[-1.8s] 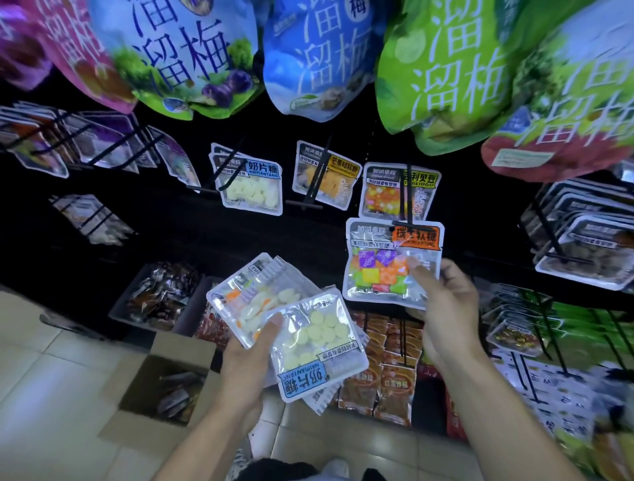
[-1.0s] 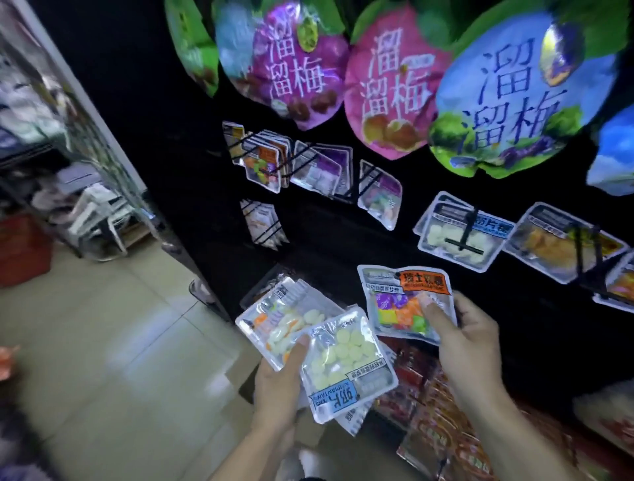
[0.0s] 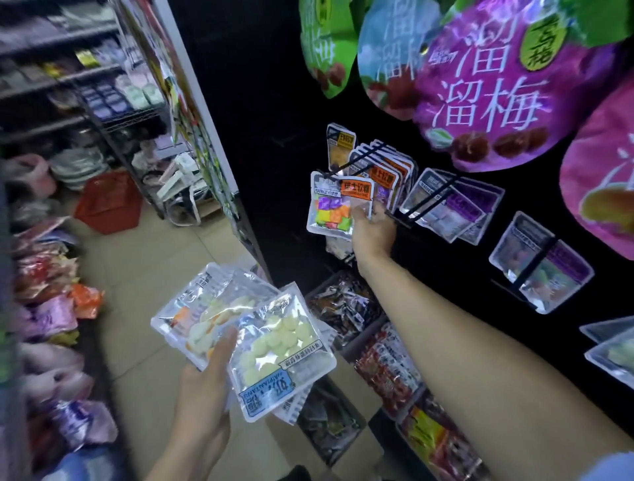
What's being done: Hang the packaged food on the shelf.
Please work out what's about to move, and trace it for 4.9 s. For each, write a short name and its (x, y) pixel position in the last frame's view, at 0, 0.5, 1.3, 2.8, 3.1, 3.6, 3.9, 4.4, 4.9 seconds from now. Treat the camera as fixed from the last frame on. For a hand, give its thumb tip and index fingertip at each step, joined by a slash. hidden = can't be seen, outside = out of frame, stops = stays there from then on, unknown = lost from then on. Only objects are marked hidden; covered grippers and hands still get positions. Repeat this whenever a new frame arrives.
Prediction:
colorful cube candy pack with orange label: (340, 206) (339, 204) (367, 187) stops
milk tablet pack with blue label: (280, 351) (296, 317) (285, 279) (399, 322) (442, 379) (479, 429) outside outside outside
egg gummy bag with orange lettering: (220, 317) (243, 280) (252, 227) (337, 298) (368, 321) (433, 344) (478, 410) (486, 429) (486, 438)
colorful cube candy pack with orange label: (183, 310) (209, 271) (231, 212) (316, 250) (349, 264) (408, 312) (429, 341) (427, 353) (425, 359)
left hand: (235, 329)/(237, 318) (255, 292)/(256, 283) (251, 239)/(262, 239) (336, 284)/(340, 281) (365, 307)/(371, 303) (448, 359)/(431, 351) (475, 397)/(465, 382) (476, 412)/(465, 392) (473, 416)/(464, 398)
right hand: (357, 208)/(357, 201) (354, 205)/(353, 207) (381, 187)/(379, 186) (392, 337)/(416, 330) (485, 370)/(464, 358) (509, 470)/(536, 433) outside outside outside

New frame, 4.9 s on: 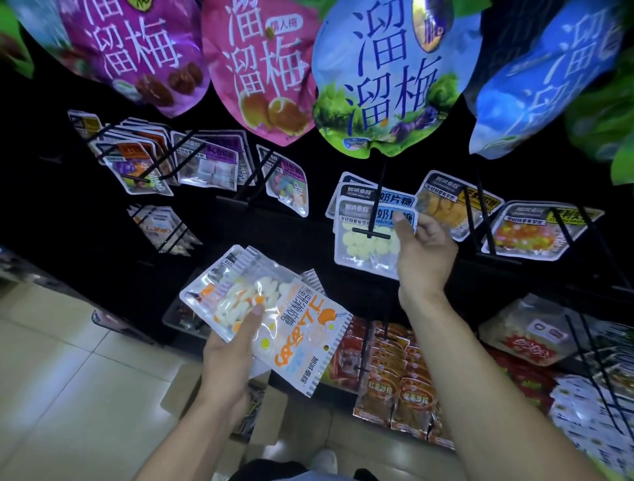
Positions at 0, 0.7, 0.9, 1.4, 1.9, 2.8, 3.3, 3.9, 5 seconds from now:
milk tablet pack with blue label: (372, 237) (376, 218) stops
pastel candy pack with purple label: hidden hidden hidden (189, 228) (195, 240) hidden hidden (194, 252) (122, 291)
egg gummy bag with orange lettering: (279, 319) (254, 305) (238, 299) (200, 295) (193, 297) (202, 328) (201, 326) (199, 342) (116, 305)
colorful cube candy pack with orange label: (213, 287) (187, 270) (165, 252) (136, 245) (128, 245) (156, 264) (164, 258) (160, 267) (91, 264)
gummy bag with purple lettering: hidden (287, 268) (265, 258) (229, 249) (223, 252) (154, 348) (153, 350) (148, 359) (111, 345)
left hand: (262, 308)/(260, 301) (231, 298)/(237, 289) (166, 279)/(209, 276) (135, 277)/(167, 279) (126, 277)/(161, 281) (147, 291)/(172, 299) (178, 312)/(182, 294) (172, 322)/(178, 305) (122, 299)/(131, 290)
right hand: (400, 213)/(403, 218) (289, 311)/(299, 310) (280, 304)/(286, 307) (235, 291)/(247, 302) (197, 295)/(241, 265) (206, 339)/(214, 281) (213, 334)/(223, 294) (213, 273)/(217, 266) (139, 307)/(180, 305)

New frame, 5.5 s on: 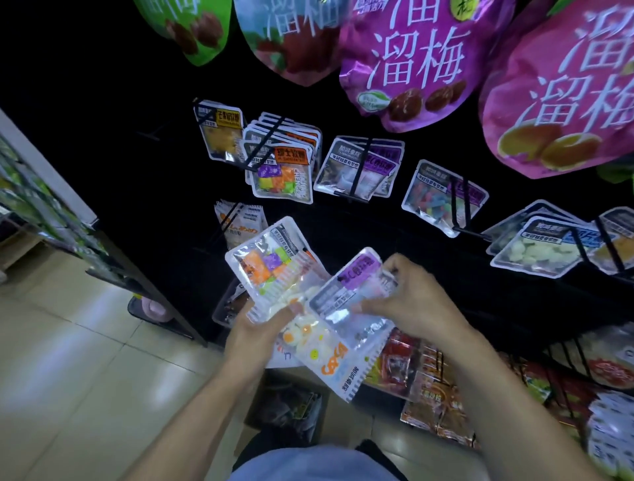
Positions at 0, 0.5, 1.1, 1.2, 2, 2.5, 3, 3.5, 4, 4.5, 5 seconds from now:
pastel candy pack with purple label: (353, 297) (354, 227) (355, 206) (353, 189) (350, 187) (360, 187) (366, 184) stops
egg gummy bag with orange lettering: (315, 337) (293, 304) (302, 300) (304, 295) (323, 293) (313, 284) (275, 274) (263, 281) (243, 326) (228, 319) (239, 328)
colorful cube candy pack with orange label: (271, 261) (237, 249) (246, 245) (245, 242) (251, 244) (255, 226) (214, 213) (198, 222) (175, 301) (184, 299) (195, 293)
gummy bag with purple lettering: (283, 355) (260, 335) (269, 331) (271, 330) (296, 333) (276, 314) (233, 305) (205, 310) (185, 342) (171, 357) (192, 350)
left hand: (300, 303)/(295, 297) (267, 287)/(266, 283) (278, 285)/(275, 277) (279, 284)/(274, 274) (297, 285)/(291, 277) (286, 266)/(282, 256) (248, 263)/(248, 252) (204, 254)/(222, 259) (164, 322)/(163, 307) (192, 321)/(201, 299) (209, 302)/(212, 288)
right hand: (349, 307)/(380, 284) (367, 208)/(358, 220) (367, 187)/(362, 193) (371, 175)/(379, 177) (383, 181)/(389, 185) (370, 201)/(391, 190) (296, 279)/(310, 272) (277, 292)/(289, 280) (263, 317)/(272, 328) (217, 277)/(256, 246) (224, 272)/(260, 268)

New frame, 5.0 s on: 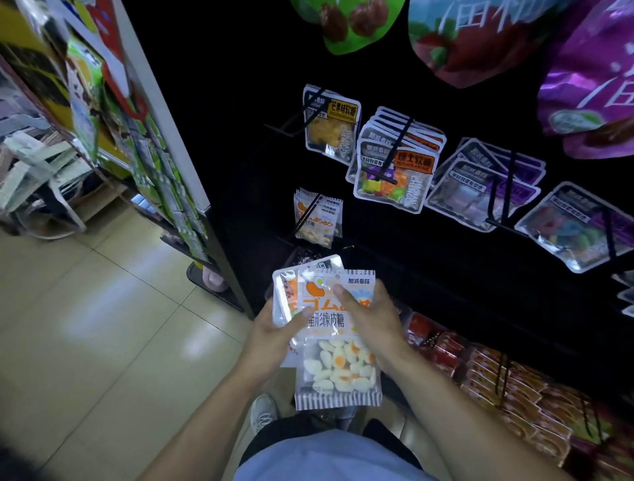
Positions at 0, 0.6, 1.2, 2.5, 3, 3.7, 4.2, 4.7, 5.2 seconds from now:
egg gummy bag with orange lettering: (337, 337) (297, 327) (293, 270) (289, 251) (288, 251) (291, 250) (300, 234) (303, 223) (303, 223)
colorful cube candy pack with orange label: (295, 294) (239, 303) (243, 297) (255, 298) (261, 297) (250, 290) (252, 298) (260, 301) (334, 279)
gummy bag with purple lettering: (290, 352) (239, 353) (251, 334) (258, 334) (263, 334) (256, 329) (262, 336) (266, 345) (307, 321)
left hand: (311, 307)/(308, 290) (235, 307)/(237, 297) (228, 297)/(231, 291) (240, 295)/(245, 287) (245, 297)/(251, 287) (234, 292)/(239, 282) (235, 301)/(241, 290) (242, 307)/(248, 295) (321, 287)/(317, 274)
right hand: (332, 281)/(353, 273) (304, 275)/(302, 284) (316, 257)/(310, 261) (306, 236)/(308, 242) (302, 237)/(305, 245) (309, 241)/(309, 244) (319, 227)/(325, 225) (290, 241)/(292, 237) (339, 296)/(351, 302)

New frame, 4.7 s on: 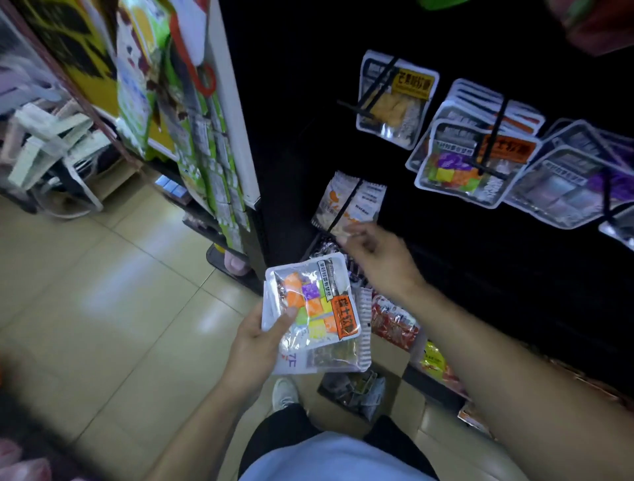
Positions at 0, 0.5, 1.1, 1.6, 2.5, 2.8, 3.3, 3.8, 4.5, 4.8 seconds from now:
colorful cube candy pack with orange label: (312, 303) (402, 284) (446, 198) (460, 194) (465, 182) (460, 171) stops
gummy bag with purple lettering: (322, 352) (352, 321) (348, 289) (350, 286) (364, 290) (361, 295) (366, 284) (380, 301) (382, 311) (371, 353)
left hand: (294, 310)/(299, 295) (391, 294)/(381, 277) (357, 290)/(351, 279) (352, 279)/(348, 269) (360, 274)/(356, 267) (358, 282)/(354, 272) (362, 273)/(359, 261) (382, 293)/(392, 283) (377, 309)/(375, 301) (360, 345)/(361, 344)
right hand: (345, 236)/(344, 231) (413, 306)/(426, 312) (484, 185)/(481, 187) (496, 178)/(498, 176) (501, 168)/(499, 170) (494, 163)/(531, 151) (489, 207)/(524, 190) (386, 372)/(406, 302) (432, 306)/(432, 289) (414, 307)/(412, 309)

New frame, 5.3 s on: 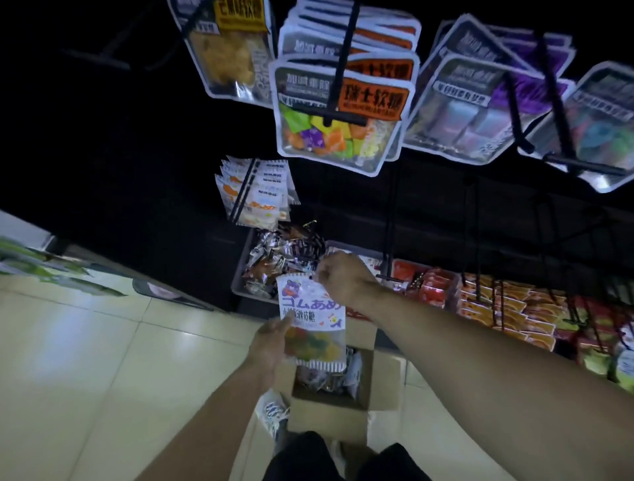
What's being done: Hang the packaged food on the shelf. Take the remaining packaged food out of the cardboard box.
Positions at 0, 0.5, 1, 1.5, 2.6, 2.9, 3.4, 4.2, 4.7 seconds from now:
gummy bag with purple lettering: (313, 321) (304, 279) (303, 278) (309, 270) (324, 181) (320, 193) (320, 193) hidden hidden
bunch of assorted snack packets: (330, 378) (330, 378) (330, 378) (330, 378) (330, 378) (330, 378) (330, 378) (336, 364) (327, 373)
left hand: (295, 311)/(301, 325) (290, 279)/(293, 280) (289, 277)/(291, 287) (290, 254)/(289, 265) (295, 314)/(300, 296) (310, 386)/(303, 369) (313, 429)/(304, 395) (324, 413)/(299, 366) (325, 410)/(298, 365)
right hand: (324, 273)/(318, 284) (322, 241)/(314, 247) (323, 240)/(313, 244) (326, 232)/(316, 236) (366, 190)/(363, 162) (357, 340)/(350, 318) (336, 408)/(331, 382) (312, 370)/(309, 356) (335, 376)/(323, 364)

